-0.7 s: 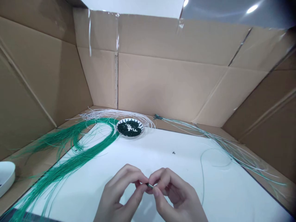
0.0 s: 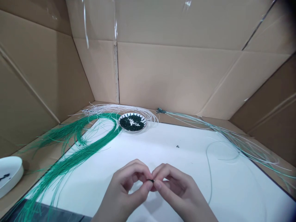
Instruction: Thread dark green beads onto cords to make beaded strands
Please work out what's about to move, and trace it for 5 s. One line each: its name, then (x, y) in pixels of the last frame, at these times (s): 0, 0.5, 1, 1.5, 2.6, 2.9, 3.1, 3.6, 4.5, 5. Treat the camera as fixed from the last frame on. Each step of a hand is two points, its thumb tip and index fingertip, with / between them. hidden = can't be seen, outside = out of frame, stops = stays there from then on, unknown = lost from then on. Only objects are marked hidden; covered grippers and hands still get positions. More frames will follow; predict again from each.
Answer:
green and white beading cord: (211, 182) (213, 181) (212, 181) (210, 180) (211, 182) (214, 183) (214, 184) (215, 183) (223, 185) (212, 181)
dark green bead: (152, 181) (153, 178) hidden hidden (174, 197) (176, 198) (176, 198) hidden hidden hidden
left hand: (151, 181)/(152, 183) (149, 176)/(150, 180) (146, 172)/(145, 176) (151, 172)/(149, 172) (154, 178)/(154, 178) (152, 179)/(155, 178) (152, 179)/(156, 178) (153, 180)/(157, 180) (155, 169)/(147, 167) (152, 173)/(143, 168)
right hand: (155, 178)/(155, 188) (153, 177)/(156, 187) (157, 179)/(160, 183) (153, 172)/(155, 184) (154, 180)/(160, 190) (157, 182)/(160, 191) (157, 182)/(159, 192) (153, 179)/(154, 189) (154, 170)/(153, 178) unknown

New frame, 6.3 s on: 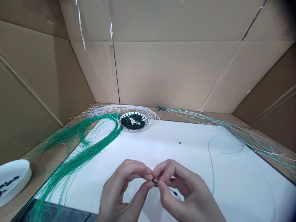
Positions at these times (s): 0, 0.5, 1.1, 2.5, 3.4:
green and white beading cord: (214, 177) (216, 179) (235, 179) (276, 199) (281, 181)
left hand: (149, 181)/(150, 172) (156, 185)/(155, 175) (158, 183)/(168, 173) (182, 162)/(185, 171) (185, 142)/(183, 139)
right hand: (158, 185)/(165, 190) (158, 184)/(159, 193) (172, 175)/(172, 190) (205, 172)/(196, 177) (239, 167)/(227, 173)

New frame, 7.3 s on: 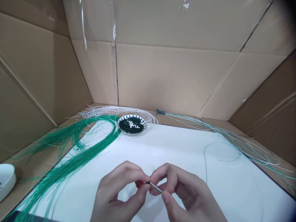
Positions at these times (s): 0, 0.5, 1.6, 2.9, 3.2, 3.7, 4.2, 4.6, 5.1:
green and white beading cord: (206, 175) (205, 174) (206, 177) (207, 177) (205, 177) (206, 181) (206, 181) (204, 180) (203, 180)
small cluster of dark green beads: (148, 183) (148, 183) (149, 184) (148, 178) (147, 173) (149, 176) (150, 180) stops
left hand: (142, 184)/(151, 185) (144, 184)/(151, 187) (144, 185)/(154, 187) (145, 179)/(152, 183) (144, 176)/(150, 177) (146, 177)/(153, 180) (146, 181)/(153, 183) stops
right hand: (155, 195)/(172, 201) (155, 198)/(174, 204) (160, 196)/(175, 204) (158, 190)/(172, 201) (154, 172)/(156, 183) (156, 176)/(152, 184) (158, 183)/(153, 187) (158, 184)/(152, 186) (159, 186)/(154, 187)

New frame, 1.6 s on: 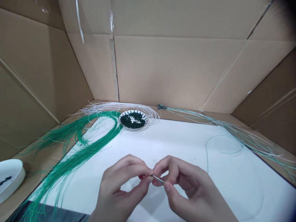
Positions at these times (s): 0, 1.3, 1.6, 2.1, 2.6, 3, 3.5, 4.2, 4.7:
green and white beading cord: (208, 166) (208, 167) (207, 167) (208, 171) (207, 171) (205, 170) (205, 170) (206, 174) (207, 173)
small cluster of dark green beads: (151, 175) (150, 170) (149, 165) (151, 168) (152, 171) (152, 172) (153, 172) (151, 171) (149, 168)
left hand: (147, 176)/(156, 178) (147, 171)/(154, 174) (146, 168)/(152, 168) (148, 169)/(155, 171) (148, 172)/(155, 174) (149, 172)/(155, 175) (148, 172)/(155, 174) (148, 171)/(155, 175) (145, 169)/(151, 172)
right hand: (162, 186)/(177, 193) (160, 180)/(174, 190) (156, 164)/(158, 174) (158, 168)/(154, 175) (160, 174)/(155, 178) (160, 174)/(154, 177) (161, 176)/(156, 178) (159, 169)/(157, 179) (169, 169)/(160, 158)

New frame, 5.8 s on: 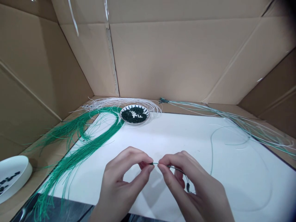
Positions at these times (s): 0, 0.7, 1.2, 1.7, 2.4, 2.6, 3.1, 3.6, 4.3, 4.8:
green and white beading cord: (212, 165) (211, 165) (212, 167) (214, 168) (215, 167) (217, 169) (217, 170) (217, 165) (218, 162) (216, 168)
small cluster of dark green beads: (151, 163) (154, 166) (157, 165) (154, 159) (155, 156) (156, 159) (155, 159) hidden hidden (155, 162)
left hand: (162, 162)/(156, 158) (158, 169)/(158, 170) (157, 167)/(162, 170) (156, 162)/(156, 165) (153, 157)/(152, 157) (156, 158)/(156, 164) (155, 158)/(155, 167) (146, 152)/(142, 162) (145, 151)/(144, 158) (154, 163)/(156, 161)
right hand: (160, 166)/(161, 173) (159, 164)/(157, 176) (159, 160)/(158, 177) (159, 162)/(158, 171) (158, 157)/(158, 167) (159, 160)/(159, 169) (157, 161)/(154, 159) (162, 159)/(164, 166) (161, 163)/(157, 155) (161, 164)/(159, 172)

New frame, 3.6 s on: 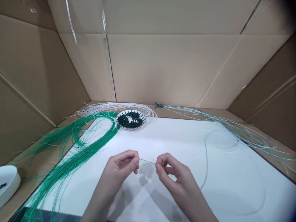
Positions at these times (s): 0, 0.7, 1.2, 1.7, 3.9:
green and white beading cord: (207, 170) (207, 167) (204, 173) (202, 174) (206, 177)
small cluster of dark green beads: hidden hidden (149, 169) (146, 170) (148, 175)
left hand: (141, 158)/(137, 169) (139, 158)/(139, 165) (148, 170)/(150, 168) (149, 170)/(148, 167) (151, 179)/(154, 176)
right hand: (156, 165)/(159, 172) (155, 170)/(152, 161) (154, 170)/(153, 178) (158, 179)/(157, 192) (153, 178)/(158, 194)

